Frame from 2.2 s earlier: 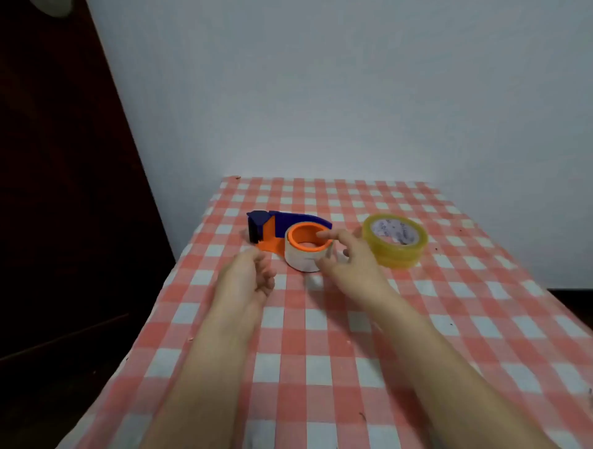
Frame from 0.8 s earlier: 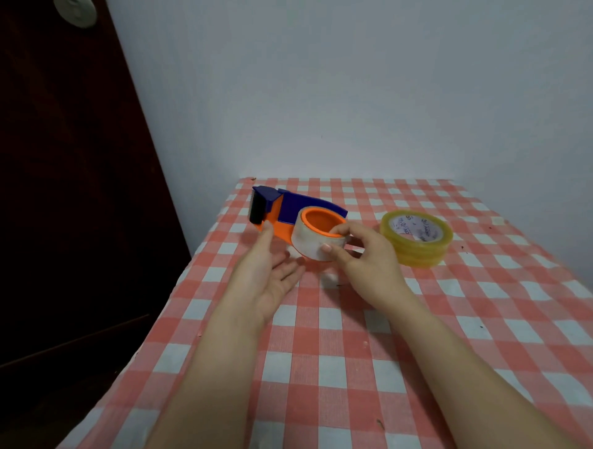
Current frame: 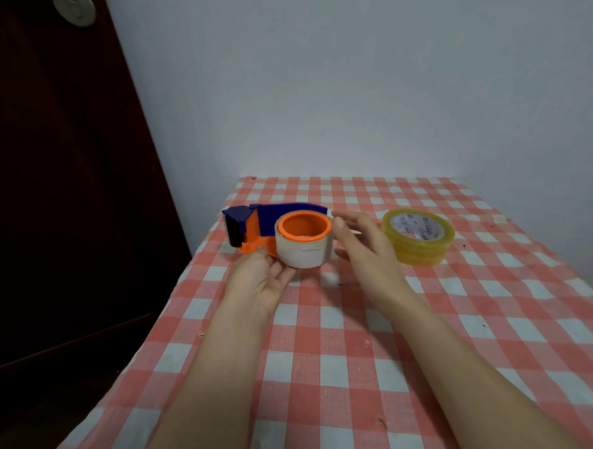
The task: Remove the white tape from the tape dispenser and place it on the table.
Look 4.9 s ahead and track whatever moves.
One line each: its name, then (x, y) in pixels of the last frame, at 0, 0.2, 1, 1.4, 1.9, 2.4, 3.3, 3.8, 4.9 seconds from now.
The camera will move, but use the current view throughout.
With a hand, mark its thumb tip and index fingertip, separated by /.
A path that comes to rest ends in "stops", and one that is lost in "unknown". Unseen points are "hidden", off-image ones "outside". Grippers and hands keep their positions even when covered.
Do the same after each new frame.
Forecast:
orange and blue tape dispenser: (269, 230) (273, 231) (297, 231) (273, 227) (281, 227) (281, 229) (247, 243) (234, 239) (236, 229)
white tape roll: (304, 241) (308, 242) (331, 251) (309, 239) (317, 243) (322, 231) (361, 236) (361, 256) (317, 227)
left hand: (271, 246)/(278, 238) (274, 246)/(282, 240) (305, 258)/(308, 244) (288, 248)/(288, 233) (291, 252)/(293, 238) (291, 254)/(290, 240) (258, 268)/(249, 251) (245, 265)/(237, 246) (249, 255)/(242, 240)
right hand: (335, 217)/(329, 211) (357, 209)/(335, 213) (363, 205)/(338, 208) (340, 214)/(331, 209) (307, 256)/(330, 208) (313, 243)/(335, 204) (364, 234)/(379, 236) (356, 264)/(379, 260) (327, 231)/(335, 213)

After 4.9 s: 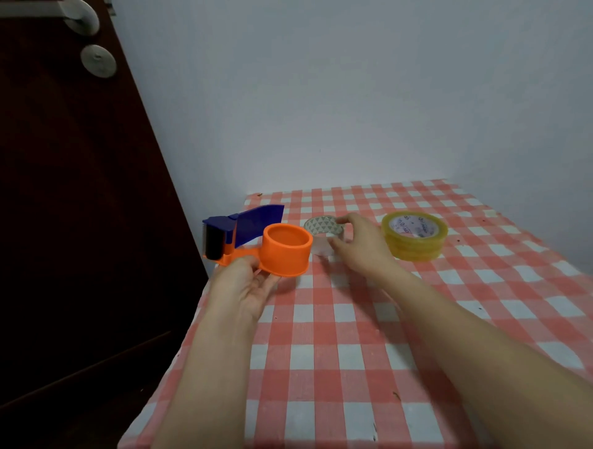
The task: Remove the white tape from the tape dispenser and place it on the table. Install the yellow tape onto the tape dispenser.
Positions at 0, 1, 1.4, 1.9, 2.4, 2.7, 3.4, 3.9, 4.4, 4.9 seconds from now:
orange and blue tape dispenser: (254, 241) (369, 279) (377, 289) (366, 289) (388, 311) stops
white tape roll: (323, 234) (378, 247) stops
yellow tape roll: (414, 234) (414, 234) (414, 234) (414, 234) (414, 234) (414, 234) (415, 236) (423, 229) (424, 239) (395, 254)
left hand: (266, 263)/(259, 251) (346, 283)/(324, 276) (329, 260)/(324, 258) (320, 265)/(316, 264) (302, 258)/(295, 239) (311, 238)/(315, 228) (331, 238)/(338, 234) (336, 240)/(340, 227) (412, 251)/(373, 223) (369, 247)/(360, 230)
right hand: (333, 237)/(338, 220) (400, 257)/(381, 237) (405, 264)/(385, 246) (391, 266)/(370, 249) (421, 245)/(406, 244) (444, 250)/(443, 229) (418, 250)/(423, 234) (434, 240)/(437, 222) (445, 251)/(441, 231) (456, 248)/(436, 231)

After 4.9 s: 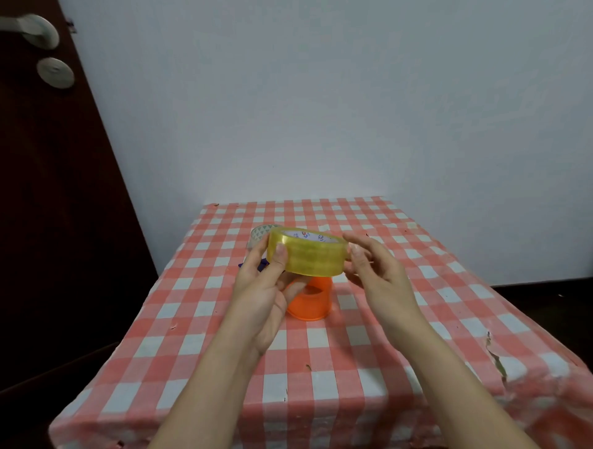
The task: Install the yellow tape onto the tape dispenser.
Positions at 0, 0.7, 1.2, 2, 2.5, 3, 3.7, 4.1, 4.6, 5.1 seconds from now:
yellow tape roll: (308, 251) (329, 262) (328, 268) (317, 248) (313, 246) (315, 244) (337, 239) (326, 232) stops
left hand: (284, 244)/(285, 233) (307, 252)/(307, 236) (329, 267)/(316, 234) (278, 232)/(294, 232) (276, 232)/(293, 234) (303, 246)/(276, 219) (335, 274)/(329, 239) (321, 253)/(321, 231) (330, 267)/(322, 241) (328, 266)/(322, 240)
right hand: (351, 245)/(339, 233) (359, 252)/(345, 232) (358, 249)/(347, 224) (355, 233)/(334, 243) (325, 251)/(339, 221) (327, 259)/(325, 234) (330, 251)/(324, 239) (323, 272)/(320, 247) (336, 255)/(326, 235) (331, 250)/(324, 244)

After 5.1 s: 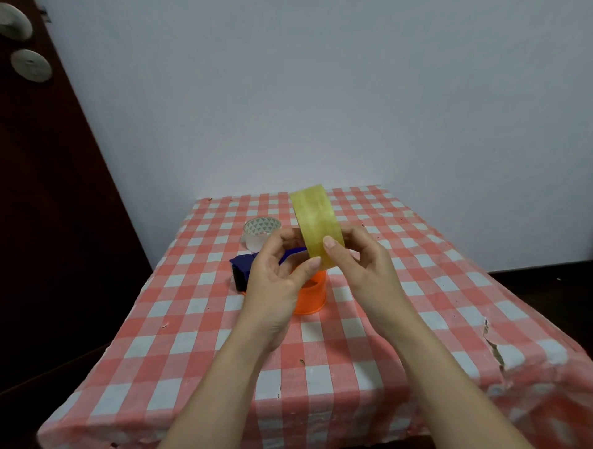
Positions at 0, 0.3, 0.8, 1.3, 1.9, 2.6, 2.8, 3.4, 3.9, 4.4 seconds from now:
orange and blue tape dispenser: (298, 285) (298, 285) (298, 285) (298, 285) (298, 285) (260, 279) stops
yellow tape roll: (317, 227) (311, 233) (312, 232) (309, 232) (320, 243) (300, 270) (300, 274) (298, 285) stops
left hand: (320, 258)/(313, 232) (308, 250)/(308, 233) (302, 246)/(308, 231) (291, 239)/(304, 228) (252, 261)/(264, 241) (245, 288)/(251, 250) (246, 288)/(251, 251) (246, 286)/(251, 251) (258, 288)/(240, 255) (257, 280)/(240, 254)
right hand: (322, 242)/(315, 236) (319, 246)/(317, 248) (322, 242)/(317, 241) (318, 251)/(317, 237) (328, 258)/(331, 241) (302, 288)/(304, 271) (297, 291)/(300, 273) (284, 310)/(317, 268) (308, 241)/(312, 225) (299, 258)/(305, 223)

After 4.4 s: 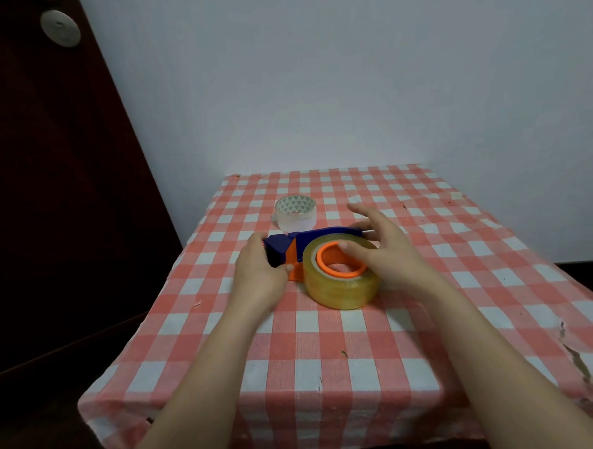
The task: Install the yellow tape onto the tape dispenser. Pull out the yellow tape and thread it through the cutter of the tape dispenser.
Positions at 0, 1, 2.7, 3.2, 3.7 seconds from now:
orange and blue tape dispenser: (302, 256) (340, 189) (330, 192) (335, 187) (335, 185)
yellow tape roll: (341, 270) (350, 237) (342, 234) (343, 231) (343, 229)
left hand: (292, 262)/(273, 233) (353, 246)/(355, 219) unknown
right hand: (339, 240)/(347, 201) (346, 236)/(348, 215) (353, 243)/(334, 219) (356, 233)/(341, 216) (352, 228)/(338, 215)

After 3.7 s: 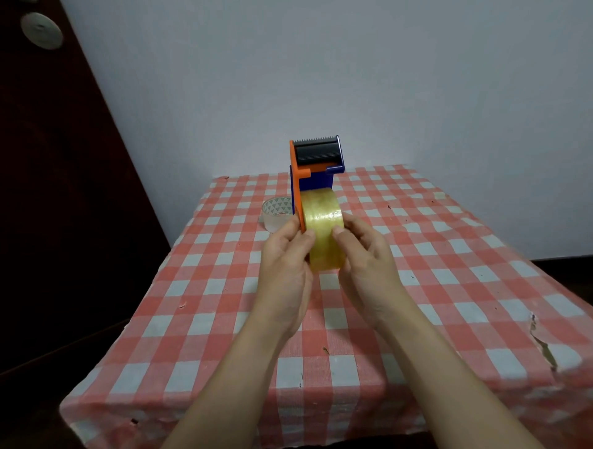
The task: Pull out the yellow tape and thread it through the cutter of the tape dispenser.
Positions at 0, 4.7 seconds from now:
orange and blue tape dispenser: (313, 187) (314, 205)
yellow tape roll: (323, 230) (319, 248)

